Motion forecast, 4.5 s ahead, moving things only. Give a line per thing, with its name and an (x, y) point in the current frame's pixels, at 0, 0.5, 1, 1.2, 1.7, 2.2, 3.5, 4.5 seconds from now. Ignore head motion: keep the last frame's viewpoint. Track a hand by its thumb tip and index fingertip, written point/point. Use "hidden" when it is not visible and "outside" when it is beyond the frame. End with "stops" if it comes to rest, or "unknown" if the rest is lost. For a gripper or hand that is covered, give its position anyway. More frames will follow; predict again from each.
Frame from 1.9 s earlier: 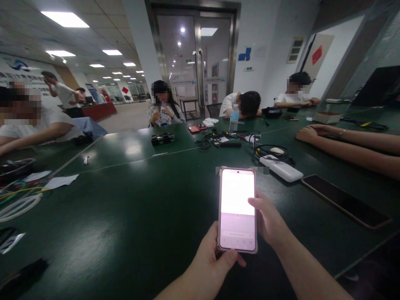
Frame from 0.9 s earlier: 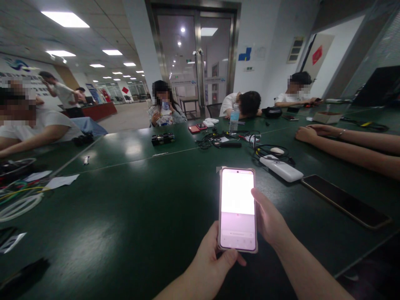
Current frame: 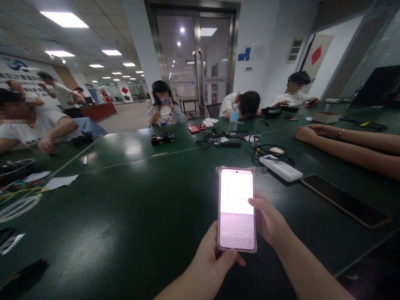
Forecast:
smartphone in a pink case: (238, 210) (237, 209) (237, 209) (237, 209) (237, 210) (237, 210) (237, 210) (245, 216)
left hand: (241, 249)/(238, 226) (242, 248)/(238, 227) (242, 248)/(239, 226) (242, 248)/(238, 225) (242, 249)/(239, 226) (241, 249)/(239, 227) (241, 249)/(238, 227) (247, 254)/(244, 232)
right hand: (246, 198)/(234, 185) (246, 202)/(234, 183) (246, 193)/(233, 184) (246, 192)/(233, 185) (248, 192)/(232, 183) (249, 192)/(232, 183) (248, 192)/(233, 184) (253, 180)/(239, 183)

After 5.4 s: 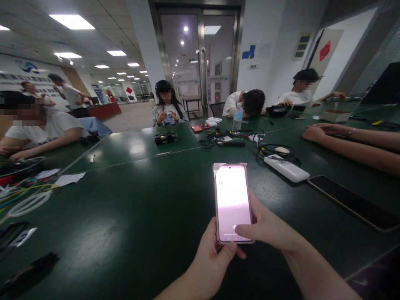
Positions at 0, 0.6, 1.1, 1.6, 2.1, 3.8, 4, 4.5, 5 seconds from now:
left hand: (240, 238)/(237, 218) (241, 242)/(238, 221) (243, 243)/(237, 223) (242, 245)/(239, 220) (240, 245)/(237, 222) (241, 247)/(237, 220) (242, 250)/(240, 219) (244, 256)/(240, 219) (244, 253)/(238, 217)
right hand: (237, 230)/(234, 182) (245, 209)/(231, 186) (250, 202)/(233, 186) stops

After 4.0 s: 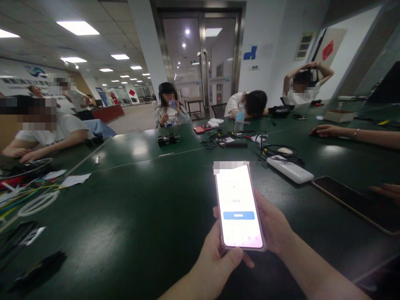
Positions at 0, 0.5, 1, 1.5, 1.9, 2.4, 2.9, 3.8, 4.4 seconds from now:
left hand: (247, 251)/(243, 220) (249, 256)/(244, 220) (249, 254)/(242, 218) (250, 254)/(244, 221) (253, 256)/(246, 222) (250, 253)/(245, 221) (254, 255)/(247, 224) (252, 251)/(243, 220) (250, 252)/(243, 219)
right hand: (251, 189)/(222, 197) (249, 188)/(220, 196) (246, 222)/(234, 198) (243, 207)/(232, 187) (239, 191)/(234, 173) (251, 182)/(245, 170) (250, 200)/(237, 185) (244, 220)/(234, 186) (249, 216)/(237, 182)

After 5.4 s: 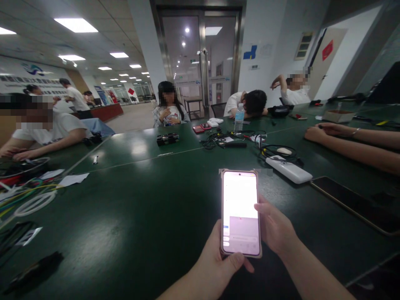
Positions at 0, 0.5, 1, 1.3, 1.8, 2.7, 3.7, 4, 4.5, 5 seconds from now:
right hand: (253, 204)/(237, 186) (252, 204)/(238, 187) (251, 198)/(238, 190) (250, 195)/(236, 191) (252, 200)/(239, 192) (251, 193)/(235, 194) (252, 195)/(236, 191) (250, 196)/(236, 192) (250, 197)/(236, 190) (253, 192)/(235, 192)

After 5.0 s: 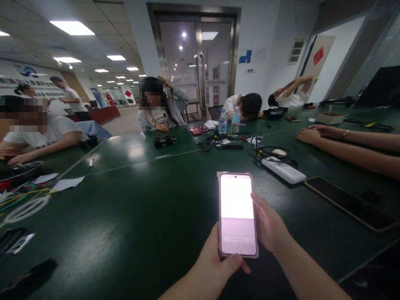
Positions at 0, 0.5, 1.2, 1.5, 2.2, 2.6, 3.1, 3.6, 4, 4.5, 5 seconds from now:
right hand: (248, 192)/(231, 193) (245, 201)/(234, 192) (244, 197)/(233, 191) (248, 192)/(229, 193) (246, 195)/(232, 192) (247, 195)/(231, 193) (245, 201)/(234, 188) (247, 194)/(231, 193) (247, 195)/(231, 191) (245, 196)/(233, 193) (244, 201)/(234, 191)

